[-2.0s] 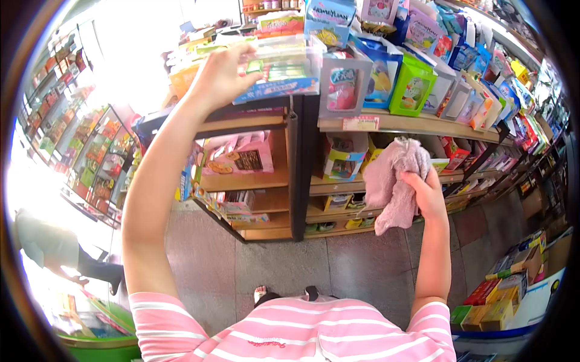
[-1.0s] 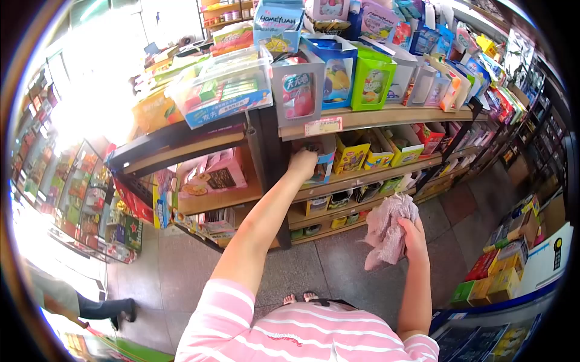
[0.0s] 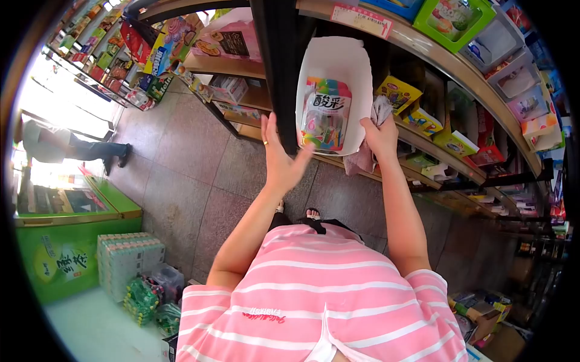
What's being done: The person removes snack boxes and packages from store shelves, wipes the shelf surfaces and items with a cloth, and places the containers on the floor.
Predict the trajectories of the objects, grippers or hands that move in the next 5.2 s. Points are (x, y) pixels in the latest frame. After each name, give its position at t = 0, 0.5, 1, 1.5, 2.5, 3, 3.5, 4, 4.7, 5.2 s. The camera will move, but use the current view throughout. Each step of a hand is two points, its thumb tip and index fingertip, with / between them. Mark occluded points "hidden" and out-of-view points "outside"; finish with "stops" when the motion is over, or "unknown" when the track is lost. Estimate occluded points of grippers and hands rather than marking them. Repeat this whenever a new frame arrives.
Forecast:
pale pink cleaning cloth: (370, 136) (384, 98) (335, 96) (326, 86) (400, 144) (350, 144) (291, 145) (292, 136) (306, 143) (327, 169)
white display box with rainbow print: (334, 95) (333, 104) (334, 89) (339, 83) (352, 71) stops
rainbow candy pouch: (326, 116) (328, 115) (326, 82) (347, 97) (402, 144) (310, 146) (275, 145) (262, 125) (278, 159) (301, 142)
left hand: (303, 143)/(272, 117) (313, 128)/(314, 118) (309, 126)/(303, 115) (308, 118)/(306, 106) (326, 78)/(325, 79) (313, 143)/(328, 145) (280, 148)/(302, 143) (254, 130)/(282, 120) (258, 143)/(287, 141) (288, 115)/(287, 107)
right hand: (365, 119)/(376, 108) (360, 105)/(371, 79) (329, 112)/(323, 90) (322, 86)/(333, 67) (419, 127)/(411, 121) (358, 147)/(362, 127) (284, 146)/(293, 125) (287, 172)/(286, 145) (301, 140)/(306, 121) (324, 123)/(299, 125)

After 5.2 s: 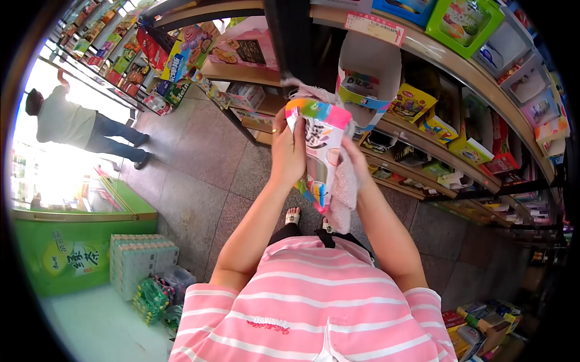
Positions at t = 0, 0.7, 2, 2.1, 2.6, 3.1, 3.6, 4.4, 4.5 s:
pale pink cleaning cloth: (343, 176) (427, 141) (369, 82) (367, 80) (452, 150) (399, 184) (348, 142) (404, 162) (381, 145)
rainbow candy pouch: (317, 149) (306, 122) (340, 136) (342, 136) (339, 118) (318, 151) (315, 117) (338, 189) (339, 195)
rainbow candy pouch: (362, 83) (362, 83) hidden hidden (452, 96) (398, 135) (347, 110) (344, 144) (346, 148)
left hand: (305, 123)/(304, 115) (278, 102)/(290, 104) (333, 132)/(337, 120) (334, 130)/(337, 118) (345, 99)/(343, 85) (305, 139)/(316, 131) (317, 133)/(340, 131) (328, 141)/(339, 143) (340, 154)/(346, 155)
right hand: (340, 131)/(316, 132) (436, 138)/(432, 125) (350, 103)/(351, 87) (351, 97)/(351, 87) (464, 139)/(467, 106) (413, 169)/(415, 143) (349, 192)/(338, 168) (395, 169)/(398, 154) (369, 166)/(377, 141)

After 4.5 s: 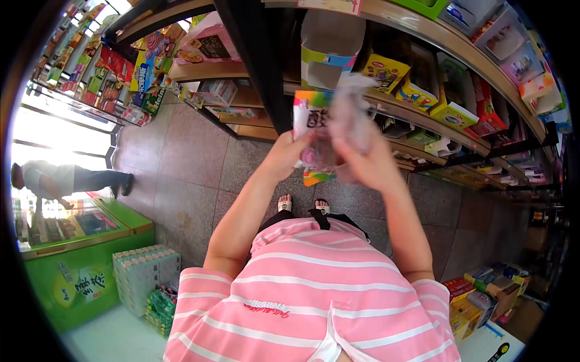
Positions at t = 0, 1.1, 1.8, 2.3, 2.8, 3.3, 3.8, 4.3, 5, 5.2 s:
pale pink cleaning cloth: (351, 118) (356, 160) (371, 153) (347, 145) (306, 116) (339, 176) (383, 71) (344, 74) (311, 156) (288, 166)
white display box with rainbow print: (331, 50) (331, 50) (331, 50) (331, 50) (331, 50) (331, 50) (331, 50) (329, 50) (274, 132) (252, 146)
rainbow candy pouch: (317, 176) (290, 154) (296, 118) (267, 105) (280, 120) (316, 125) (269, 117) (257, 117) (296, 221) (284, 208)
rainbow candy pouch: (317, 127) (326, 114) (341, 114) (300, 114) (302, 115) (322, 117) (274, 109) (266, 113) (297, 219) (286, 207)
left hand: (313, 135)/(319, 134) (300, 128)/(311, 131) (313, 142)/(299, 128) (272, 105)/(291, 98) (294, 121)/(310, 113) (280, 119)/(299, 115) (254, 108)/(260, 103) (251, 126)/(252, 107) (275, 221)/(282, 177) (277, 208)/(277, 189)
right hand: (339, 141)/(346, 115) (352, 122)/(349, 113) (359, 137)/(361, 128) (349, 159)/(349, 139) (309, 164)/(319, 121) (337, 144)/(333, 125) (373, 79)/(382, 63) (347, 75)/(346, 72) (318, 181)/(316, 176) (296, 188)/(292, 184)

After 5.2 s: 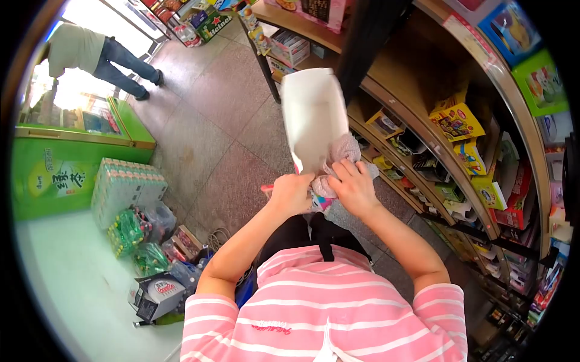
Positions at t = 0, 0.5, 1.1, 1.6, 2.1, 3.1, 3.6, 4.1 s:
pale pink cleaning cloth: (341, 161) (329, 120) (284, 162) (365, 164) (304, 165) (295, 154) (297, 169) (298, 169)
white display box with rainbow print: (314, 122) (292, 119) (297, 121) (255, 106) (272, 123) (264, 129) (278, 141) (287, 147)
rainbow candy pouch: (313, 199) (279, 179) (263, 174) (261, 167) (259, 188) (277, 124) (278, 144) (285, 147)
rainbow candy pouch: (319, 201) (290, 185) (276, 183) (270, 167) (262, 188) (278, 123) (278, 144) (285, 147)
left hand: (306, 196)/(314, 177) (270, 182)/(271, 176) (257, 177)/(257, 168) (249, 165)/(250, 158) (236, 179)/(240, 157) (263, 118)/(258, 112) (262, 169)/(255, 154) (263, 208)/(259, 203)
right hand: (338, 186)/(335, 181) (311, 115)/(320, 104) (266, 155)/(263, 144) (352, 136)/(361, 146) (297, 148)/(304, 142) (289, 154)/(297, 149) (293, 154)/(301, 149) (294, 158)/(300, 155)

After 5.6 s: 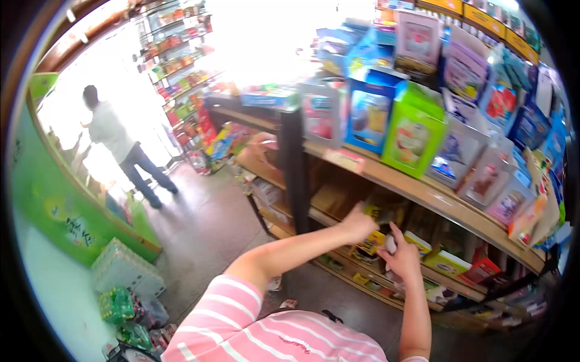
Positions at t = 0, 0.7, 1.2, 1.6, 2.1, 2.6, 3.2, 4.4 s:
pale pink cleaning cloth: (392, 253) (383, 251) (402, 268) (342, 277) (338, 229) (314, 212) (333, 242) hidden
yellow candy pouch: hidden hidden (344, 213) (334, 244) (298, 248) (304, 234) (327, 220) (345, 223)
yellow candy display box: (373, 235) (351, 235) stops
left hand: (366, 235)/(370, 233) (389, 226)/(390, 224) (341, 215)/(344, 205) (320, 257)/(318, 245) (296, 243)/(307, 242) (301, 222)/(319, 221) (323, 214)/(325, 212) (344, 218)/(350, 212)
right hand: (381, 251)/(393, 224) (381, 244)/(388, 242) (401, 251)/(414, 238) (347, 256)/(355, 240) (325, 229)/(335, 221) (318, 213)/(322, 208) (342, 228)/(332, 224) (381, 210)/(381, 204)

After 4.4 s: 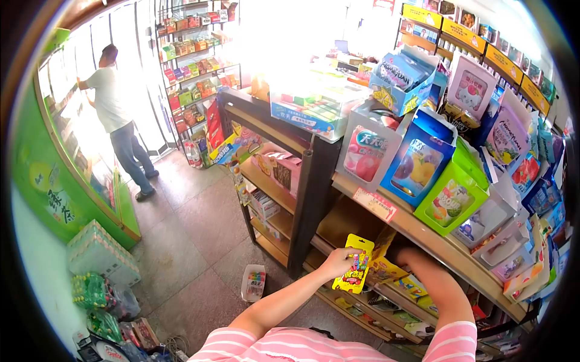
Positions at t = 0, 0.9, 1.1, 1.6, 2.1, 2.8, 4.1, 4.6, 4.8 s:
pale pink cleaning cloth: hidden (415, 296) (417, 328) (373, 343) (342, 328) (346, 279) (378, 309) (336, 322) (352, 330)
yellow candy pouch: (353, 263) (346, 270) (350, 269) (361, 286) (340, 261) hidden (333, 281) (336, 270) (330, 282)
bunch of yellow candy pouches: hidden (407, 259) (428, 279) (394, 291) (354, 275) (324, 308) (336, 292) (352, 290) (354, 298)
yellow candy display box: (385, 262) (370, 270) (377, 259) (385, 257) stops
left hand: (355, 259)/(360, 252) (370, 248)/(360, 253) (374, 243)/(365, 247) (361, 302)/(364, 292) (349, 275)/(354, 266) (341, 299)/(345, 289) (338, 284)/(342, 282) (344, 287)/(350, 278) (321, 273)/(336, 271)
right hand: (388, 252)/(388, 244) (429, 267)/(427, 267) (439, 302)/(434, 298) (395, 321)/(394, 307) (346, 308)/(352, 296) (346, 305)/(349, 290) (380, 307)/(387, 299) (356, 307)/(359, 297) (364, 311)/(366, 300)

